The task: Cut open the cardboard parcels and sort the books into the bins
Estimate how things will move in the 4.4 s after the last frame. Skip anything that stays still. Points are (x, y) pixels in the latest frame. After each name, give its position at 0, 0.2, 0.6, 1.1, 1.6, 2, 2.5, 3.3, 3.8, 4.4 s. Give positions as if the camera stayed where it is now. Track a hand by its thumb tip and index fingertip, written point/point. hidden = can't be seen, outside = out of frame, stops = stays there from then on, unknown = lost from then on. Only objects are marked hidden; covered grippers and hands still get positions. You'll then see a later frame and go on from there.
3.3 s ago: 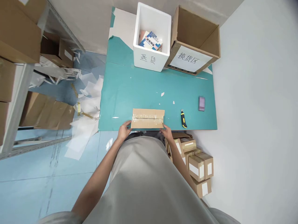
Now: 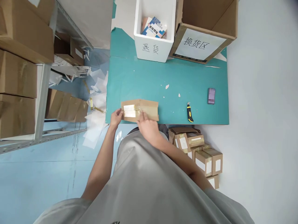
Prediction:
small taped cardboard parcel: (140, 110) (147, 111) (155, 104) (153, 108) (155, 108) (156, 101) (155, 106) (157, 110) stops
yellow and black utility knife: (189, 113) (189, 113) (189, 113) (189, 113) (189, 113) (189, 113) (189, 113) (180, 112) (160, 108) (153, 110)
left hand: (123, 112)/(123, 109) (134, 112)/(132, 109) (140, 113)/(138, 110) (139, 119)/(137, 118) (141, 106)/(140, 106) (143, 90)/(141, 95) (141, 104)/(140, 105) (144, 111)/(145, 107) (146, 113)/(146, 108) (146, 113)/(146, 108)
right hand: (139, 121)/(141, 111) (158, 116)/(161, 112) (167, 116)/(168, 116) (166, 119)/(166, 119) (169, 108)/(169, 110) (170, 93)/(171, 98) (171, 106)/(169, 108) (180, 114)/(182, 110) (157, 111)/(159, 110) (152, 111)/(153, 110)

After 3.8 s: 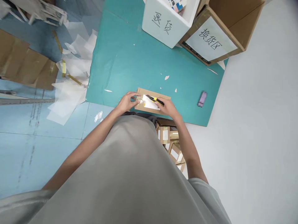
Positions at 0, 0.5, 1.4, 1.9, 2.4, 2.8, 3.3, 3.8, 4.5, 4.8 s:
yellow and black utility knife: (157, 101) (149, 101) (171, 107) (168, 108) (162, 103) (174, 108) (179, 107) (179, 105) (176, 105) (175, 103)
right hand: (155, 103)/(155, 102) (148, 102)/(148, 100) (172, 107)/(171, 107) (167, 110)/(168, 108) (161, 104)/(161, 104) (174, 108)/(171, 108) (177, 108)/(175, 107) (178, 106)/(174, 106) (176, 106)/(172, 106) (174, 105)/(172, 104)

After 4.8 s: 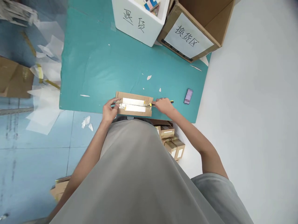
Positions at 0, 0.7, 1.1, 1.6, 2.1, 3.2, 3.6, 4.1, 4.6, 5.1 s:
small taped cardboard parcel: (134, 105) (126, 100) (134, 106) (136, 107) (135, 107) (134, 107) (134, 107) (134, 107) (127, 106) (111, 101)
yellow and black utility knife: (156, 104) (150, 110) (156, 109) (136, 114) (127, 113) (151, 117) (150, 117) (148, 121) (153, 119) (137, 112)
left hand: (118, 105)/(119, 99) (107, 104)/(109, 98) (122, 97)/(125, 92) (127, 99)/(128, 95) (128, 100)/(127, 95) (133, 102)/(138, 97) (143, 115)/(150, 109) (143, 114)/(150, 107) (136, 114)/(143, 106) (103, 109)/(102, 94)
right hand: (155, 106)/(154, 105) (143, 107)/(145, 111) (150, 107)/(152, 112) (132, 118)/(139, 109) (126, 116)/(130, 106) (149, 117)/(152, 114) (148, 119)/(152, 114) (147, 123)/(150, 118) (151, 122)/(153, 118) (137, 111)/(137, 110)

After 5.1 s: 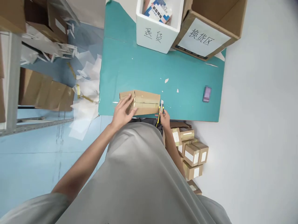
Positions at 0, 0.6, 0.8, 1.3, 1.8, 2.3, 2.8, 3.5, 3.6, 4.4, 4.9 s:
small taped cardboard parcel: (141, 103) (154, 105) (154, 106) (155, 106) (157, 107) (151, 106) (155, 103) (149, 102) stops
yellow and black utility knife: (161, 112) (162, 111) (151, 107) (152, 105) (182, 112) (170, 115) (175, 112) (165, 117) (165, 117) (160, 129) (161, 124)
left hand: (137, 109)/(135, 97) (144, 109)/(144, 101) (144, 110)/(144, 101) (144, 110)/(145, 101) (146, 109)/(147, 102) (136, 105)/(134, 99) (141, 108)/(139, 98) (158, 107)/(159, 106) (157, 107)/(158, 107) (76, 82)/(70, 81) (111, 89)/(109, 87)
right hand: (161, 111)/(160, 111) (162, 113)/(162, 108) (152, 109)/(151, 105) (156, 107)/(153, 105) (183, 114)/(181, 112) (169, 114)/(167, 116) (174, 110)/(172, 111) (165, 117)/(163, 120) (165, 117)/(163, 121) (159, 123)/(155, 124) (159, 121)/(158, 122)

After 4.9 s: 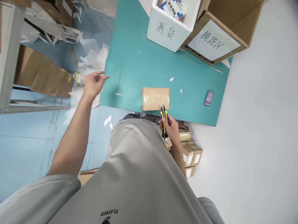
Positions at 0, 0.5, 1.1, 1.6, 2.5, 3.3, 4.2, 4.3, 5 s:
small taped cardboard parcel: (156, 99) (160, 102) (160, 103) (162, 102) (164, 101) (163, 101) (167, 98) (167, 97) (176, 99)
yellow and black utility knife: (164, 121) (155, 109) (152, 119) (179, 108) (172, 113) (174, 114) (181, 118) (185, 112) (187, 110)
left hand: (118, 79)/(115, 77) (151, 95)/(148, 92) (151, 97)/(149, 94) (152, 98)/(151, 91) (166, 107)/(171, 99) (166, 107)/(170, 99) (168, 104)/(171, 95) (169, 103)/(171, 94) (147, 89)/(144, 89)
right hand: (163, 117)/(161, 118) (155, 112)/(155, 103) (153, 123)/(154, 114) (178, 110)/(182, 105) (171, 116)/(175, 109) (174, 117)/(178, 111) (180, 120)/(182, 115) (184, 114)/(188, 110) unknown

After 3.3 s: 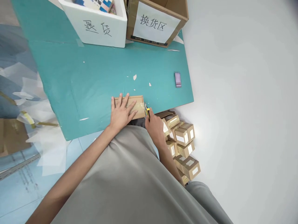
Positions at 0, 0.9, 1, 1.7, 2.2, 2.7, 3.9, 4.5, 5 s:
small taped cardboard parcel: (130, 108) (132, 103) (132, 102) (143, 99) (149, 97) (139, 98) (136, 98) (135, 98) (134, 100)
yellow and black utility knife: (148, 113) (156, 114) (159, 105) (160, 101) stops
left hand: (137, 112)/(137, 101) (138, 107)/(136, 97) (138, 105)/(136, 96) (107, 103)/(106, 102) (134, 100)/(132, 104) (122, 101)/(122, 107) (129, 109)/(117, 99) (128, 108)/(130, 97) (128, 99)/(125, 97)
right hand: (148, 117)/(150, 109) (156, 117)/(157, 110) (158, 108)/(161, 102) unknown

